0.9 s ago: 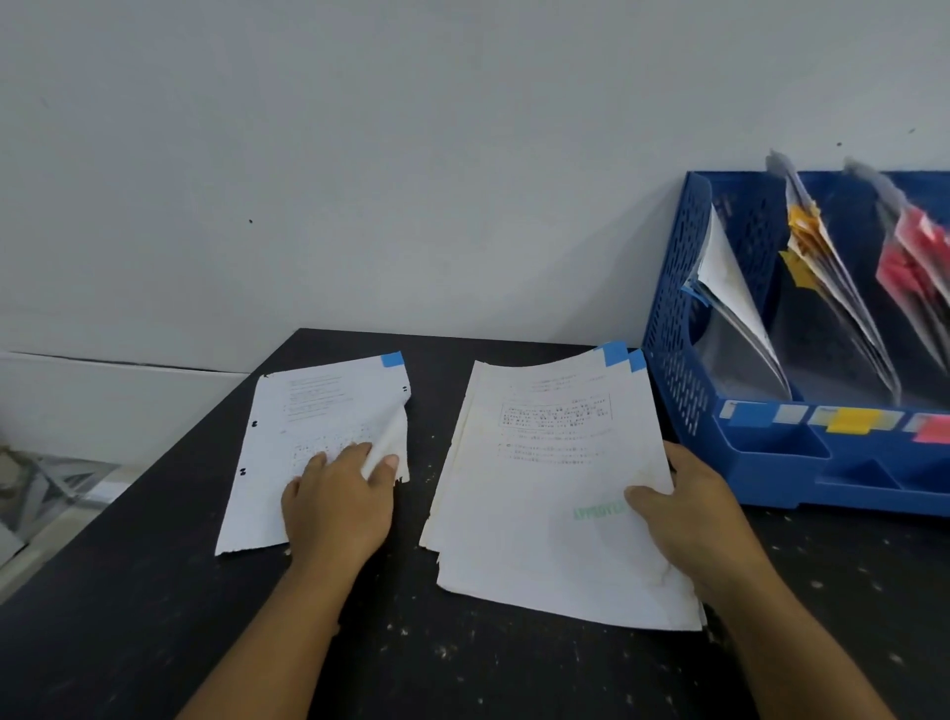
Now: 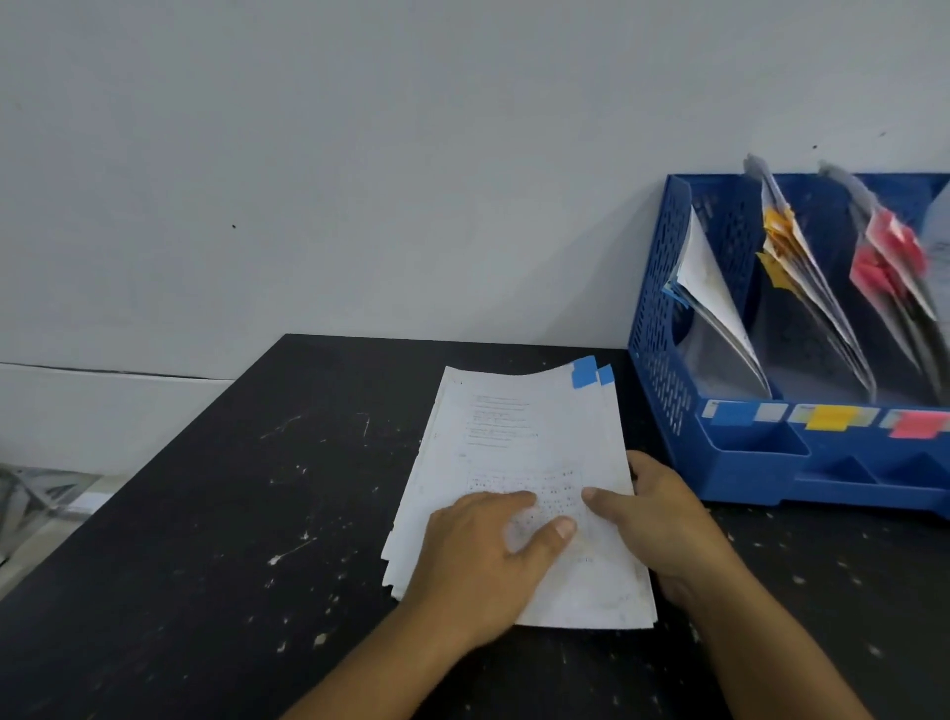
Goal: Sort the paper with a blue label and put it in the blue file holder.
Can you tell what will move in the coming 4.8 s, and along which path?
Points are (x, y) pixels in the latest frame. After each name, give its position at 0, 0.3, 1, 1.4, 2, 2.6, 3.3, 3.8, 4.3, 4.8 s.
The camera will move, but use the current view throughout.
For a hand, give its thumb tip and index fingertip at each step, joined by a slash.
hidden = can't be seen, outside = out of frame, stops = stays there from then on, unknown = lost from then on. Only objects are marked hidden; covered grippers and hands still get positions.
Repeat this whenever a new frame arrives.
white sheet with blue label: (520, 482) (502, 469) (516, 360) (531, 370) (528, 382) (594, 390) (607, 331) (756, 257) (877, 213) (756, 164)
stack of papers with blue labels: (527, 493) (510, 462) (516, 352) (527, 370) (528, 382) (594, 390) (607, 331) (756, 257) (877, 213) (756, 164)
left hand: (566, 517)/(532, 481) (420, 444)/(348, 405) (436, 384)/(421, 347) (439, 375)/(421, 340) (434, 381)/(438, 353) (511, 374)/(437, 314) (717, 356)/(629, 257) (678, 369)/(655, 315) (742, 338)/(731, 292) (863, 202)/(798, 164)
right hand: (585, 486)/(591, 460) (579, 475)/(573, 446) (601, 425)/(608, 400) (626, 406)/(628, 387) (588, 430)/(591, 409) (653, 391)/(638, 390) (636, 363)/(636, 362) (846, 267)/(826, 294) outside/(942, 224) (779, 263)/(771, 250)

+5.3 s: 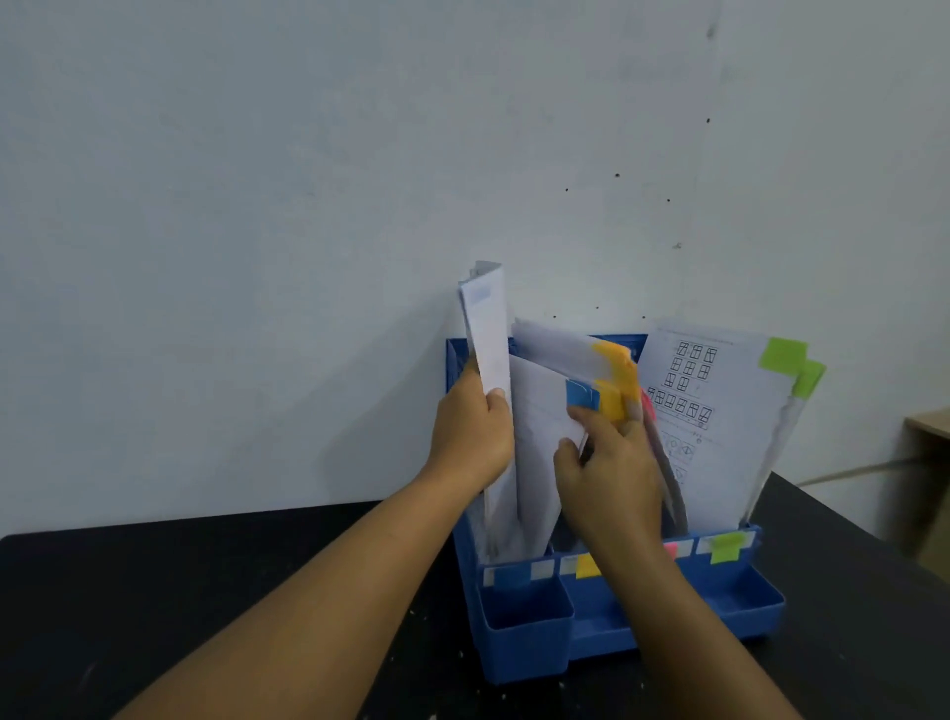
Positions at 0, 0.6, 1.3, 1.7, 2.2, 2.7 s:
white sheet with blue label: (491, 379) (497, 384) (513, 410) (523, 403) (510, 425) (488, 437)
stack of papers with blue labels: (491, 379) (504, 384) (516, 410) (527, 408) (513, 428) (491, 437)
curled bundle of papers with blue labels: (543, 434) (569, 405) (569, 403) (569, 412) (546, 426) (507, 427)
bundle of papers with yellow labels: (597, 383) (618, 365) (607, 366) (591, 383) (560, 406) (547, 430)
left hand: (492, 382)/(487, 343) (524, 419)/(500, 366) (536, 479)/(526, 425) (593, 479)/(535, 376) (556, 481)/(521, 390) (536, 531)/(523, 452)
right hand: (568, 435)/(573, 403) (591, 405)/(588, 375) (568, 412)/(589, 356) (592, 424)/(605, 352) (575, 445)/(554, 414) (647, 502)/(655, 463)

